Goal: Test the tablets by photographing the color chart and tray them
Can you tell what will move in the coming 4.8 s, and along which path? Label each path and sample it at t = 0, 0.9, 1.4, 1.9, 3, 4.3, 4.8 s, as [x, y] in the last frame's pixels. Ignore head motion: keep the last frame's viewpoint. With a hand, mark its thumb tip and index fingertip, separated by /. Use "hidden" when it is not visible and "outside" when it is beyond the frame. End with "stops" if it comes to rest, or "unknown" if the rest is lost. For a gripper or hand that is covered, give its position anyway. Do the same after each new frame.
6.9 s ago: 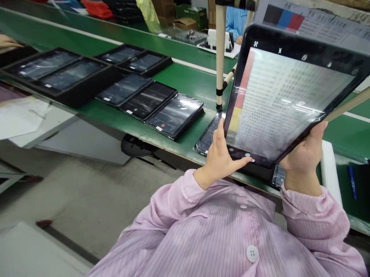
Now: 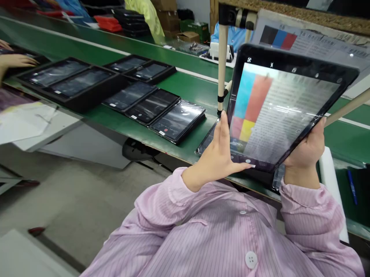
black tablet: [283, 108] [271, 123] [265, 143] [251, 151] [264, 168] stops
black tablet: [279, 177] [279, 177] [279, 177] [279, 177] [342, 189] [280, 104] [282, 135]
left hand: [253, 169]/[224, 113] [223, 130]/[225, 108] [237, 137]/[234, 122] [241, 141]/[240, 134] [276, 183]/[283, 187] [252, 160]/[223, 122] [228, 141]/[227, 127]
right hand: [320, 114]/[301, 108] [339, 125]/[322, 97] [321, 142]/[323, 111] [314, 163]/[312, 165] unknown

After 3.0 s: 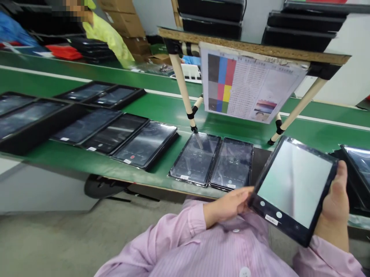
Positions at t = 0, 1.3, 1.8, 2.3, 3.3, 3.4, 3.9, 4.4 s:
black tablet: [294, 189] [211, 125] [228, 150] [273, 160] [273, 178] [271, 181] [270, 176] [270, 176]
left hand: [248, 192]/[258, 193] [221, 174]/[181, 143] [192, 159]/[192, 145] [236, 164]/[234, 150] [274, 158]/[281, 158] [277, 157]/[282, 158] [280, 157]/[286, 158] [223, 164]/[230, 160]

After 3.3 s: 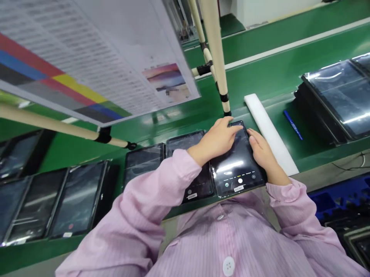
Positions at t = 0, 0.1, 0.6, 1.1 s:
left hand: [232, 134]/[241, 127] [236, 129]/[245, 125] [239, 127]/[249, 122] [173, 174]/[182, 162]
right hand: [250, 136]/[244, 131] [249, 136]/[244, 131] [255, 133]/[247, 128] [233, 158]/[225, 147]

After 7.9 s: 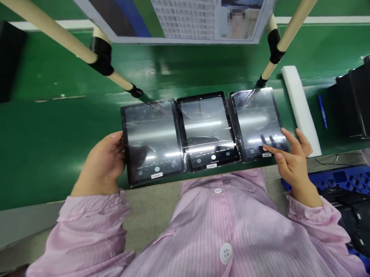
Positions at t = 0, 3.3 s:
black foam tray with two tablets: [9, 60] outside
left hand: [127, 137]/[129, 136] [95, 155]/[92, 167]

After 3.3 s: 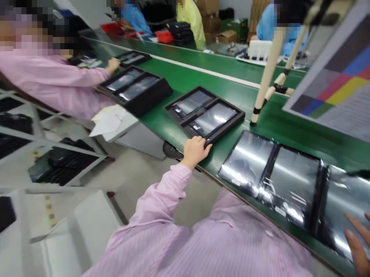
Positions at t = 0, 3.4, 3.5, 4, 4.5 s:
black foam tray with two tablets: [205, 114] [186, 125] stops
left hand: [211, 146]/[204, 150] [242, 183]/[244, 183] [259, 196]/[266, 197] [280, 217]/[284, 207] [317, 240]/[333, 238]

